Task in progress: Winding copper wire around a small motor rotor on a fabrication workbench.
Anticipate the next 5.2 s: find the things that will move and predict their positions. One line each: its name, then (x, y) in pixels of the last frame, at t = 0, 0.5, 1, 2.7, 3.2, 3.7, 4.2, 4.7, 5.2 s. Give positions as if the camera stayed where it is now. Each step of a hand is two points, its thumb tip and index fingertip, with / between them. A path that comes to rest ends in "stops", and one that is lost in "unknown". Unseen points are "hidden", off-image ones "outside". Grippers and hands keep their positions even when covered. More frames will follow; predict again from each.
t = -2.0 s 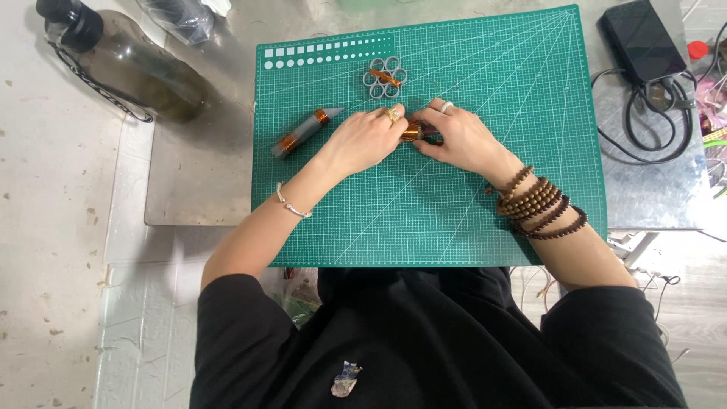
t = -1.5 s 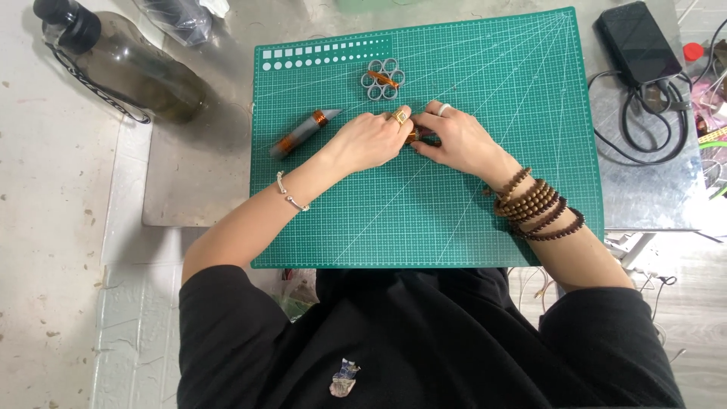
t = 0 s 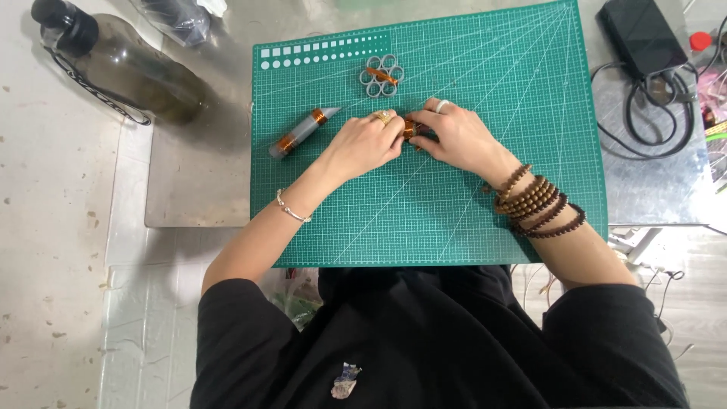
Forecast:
copper-wound motor rotor: (409, 128) (403, 125) (398, 127) (392, 97) (392, 104) (390, 105) (394, 120) (393, 127) (384, 148)
gray ring-cluster holder with copper wire: (382, 76) (382, 76) (382, 76) (382, 76) (382, 76) (382, 76) (412, 92) (416, 87) (415, 107)
left hand: (403, 135)/(392, 138) (389, 140)/(383, 142) (390, 141)/(380, 141) (399, 124)/(386, 131) (398, 130)/(384, 140) (380, 109)/(386, 133) (382, 107)/(381, 135) (382, 135)/(368, 147) (408, 151)/(399, 161)

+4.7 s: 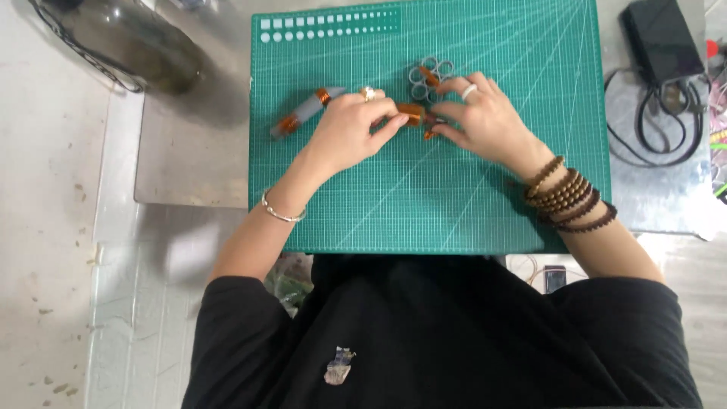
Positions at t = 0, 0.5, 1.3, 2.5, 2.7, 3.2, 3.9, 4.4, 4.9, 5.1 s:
copper-wound motor rotor: (410, 115) (403, 134) (407, 132) (413, 135) (412, 137) (410, 134) stops
gray ring-cluster holder with copper wire: (431, 80) (421, 109) stops
left hand: (403, 119)/(387, 131) (431, 135)/(420, 145) (411, 148)/(418, 124) (415, 146)/(423, 127) (415, 149)/(419, 125) (415, 146)/(417, 126) (410, 145)/(414, 125) (408, 145)/(417, 120) (409, 144)/(411, 122) (409, 144)/(411, 121)
right hand: (433, 130)/(437, 113) (415, 151)/(412, 153) (422, 142)/(424, 139) (448, 132)/(456, 132) (466, 119)/(473, 128) (514, 102)/(521, 109) (557, 82)/(552, 90) (434, 135)/(433, 131) (438, 131)/(442, 129) (439, 131)/(441, 130)

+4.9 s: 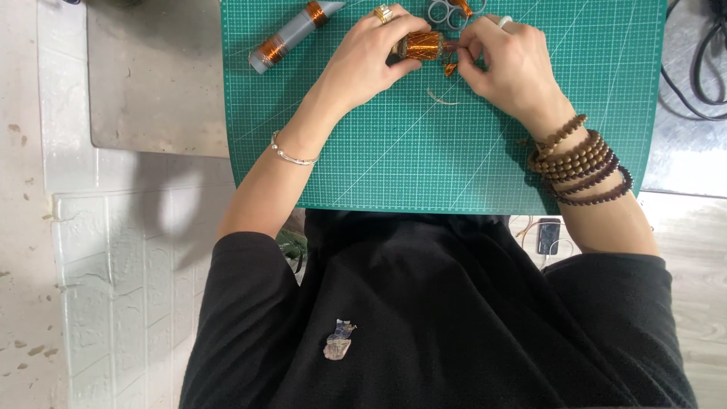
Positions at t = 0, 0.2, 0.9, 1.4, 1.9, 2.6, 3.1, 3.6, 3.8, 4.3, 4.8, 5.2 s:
thin copper wire strand: (441, 101) (437, 102) (431, 101) (436, 101) (441, 102) (451, 108) (456, 106) (459, 108) (457, 110) (444, 92) hidden hidden
left hand: (421, 65)/(425, 32) (422, 65)/(426, 32) (421, 65)/(426, 33) (421, 64)/(425, 32) (420, 65)/(426, 33) (416, 68)/(422, 36) (417, 65)/(420, 35) (416, 66)/(420, 34) (417, 66)/(420, 35) (417, 63)/(421, 26) (414, 51)/(411, 38) (411, 46)/(409, 38)
right hand: (461, 47)/(466, 44) (462, 46)/(465, 45) (462, 50)/(464, 50) (463, 51)/(465, 49) (464, 47)/(470, 48) (466, 50)/(472, 49) (473, 46)/(478, 50) (474, 47)/(480, 51) (468, 47)/(470, 49) (460, 46)/(467, 50) (461, 45)/(464, 45) (459, 48)/(462, 42)

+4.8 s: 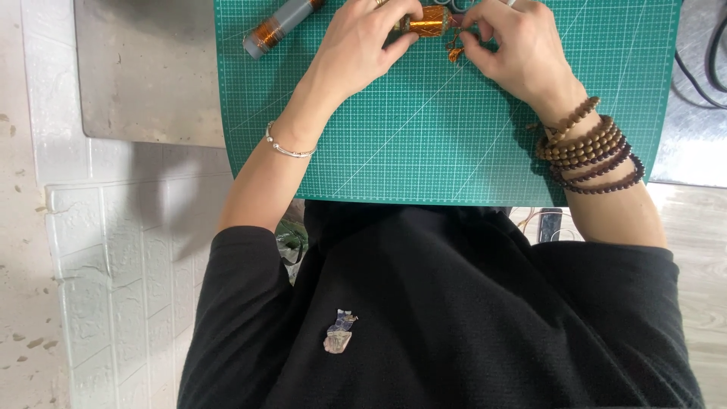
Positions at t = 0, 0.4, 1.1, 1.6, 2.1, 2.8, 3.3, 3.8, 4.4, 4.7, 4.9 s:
left hand: (416, 34)/(413, 20) (414, 30)/(411, 21) (416, 37)/(407, 21) (412, 13)/(417, 19) (430, 32)/(432, 23) (422, 2)/(386, 20) outside (535, 91)/(524, 100) (431, 43)/(436, 19) stops
right hand: (466, 29)/(469, 29) (463, 31)/(467, 25) (473, 25)/(451, 9) (454, 29)/(456, 15) (452, 33)/(456, 18) (452, 29)/(456, 17) (450, 31)/(454, 19) (464, 54)/(473, 62) (459, 36)/(458, 22) (495, 15)/(495, 11) outside

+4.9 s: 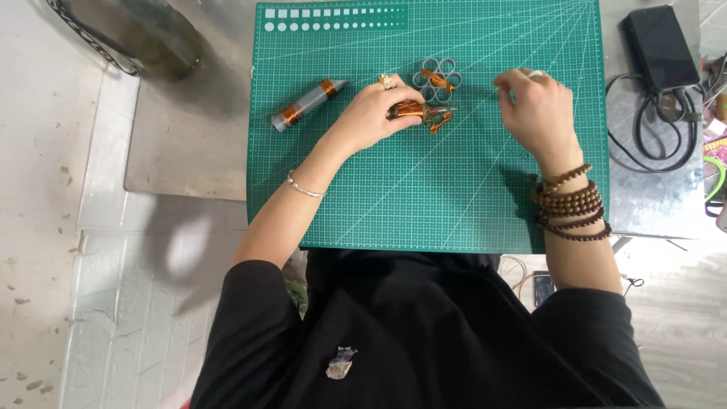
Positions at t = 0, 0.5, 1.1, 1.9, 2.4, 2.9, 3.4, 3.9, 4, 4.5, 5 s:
left hand: (419, 121)/(423, 104) (417, 123)/(422, 107) (419, 122)/(421, 105) (430, 117)/(428, 119) (433, 160)/(427, 173) (435, 158)/(434, 165) (409, 107)/(414, 101) (416, 134)/(420, 106) stops
right hand: (499, 89)/(498, 88) (423, 128)/(422, 112) (471, 100)/(463, 118) (461, 111)/(441, 125) (433, 127)/(432, 122) (431, 130)/(435, 127) (431, 127)/(438, 124) (439, 124)/(443, 119) (440, 124)/(443, 120) (447, 120)/(452, 114) (481, 99)/(486, 104)

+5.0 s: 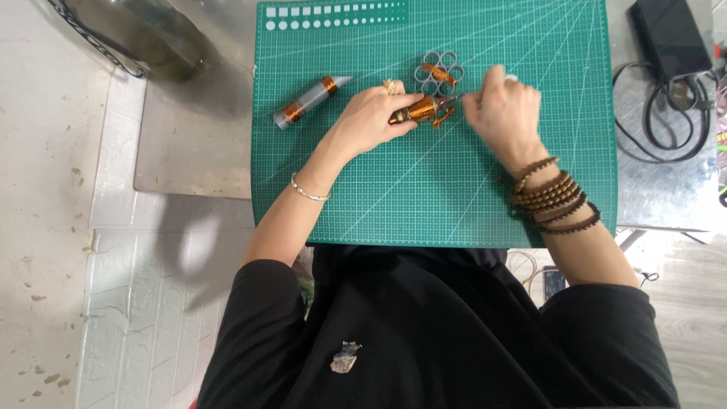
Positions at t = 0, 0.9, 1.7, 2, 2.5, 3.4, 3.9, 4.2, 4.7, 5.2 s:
left hand: (413, 127)/(422, 99) (410, 121)/(418, 93) (407, 121)/(415, 96) (406, 121)/(413, 95) (402, 120)/(412, 97) (405, 115)/(412, 89) stops
right hand: (483, 91)/(488, 96) (582, 56)/(585, 66) (629, 46)/(629, 51) (632, 37)/(627, 54) (652, 42)/(646, 42) (443, 107)/(443, 105) (442, 103)/(444, 103) stops

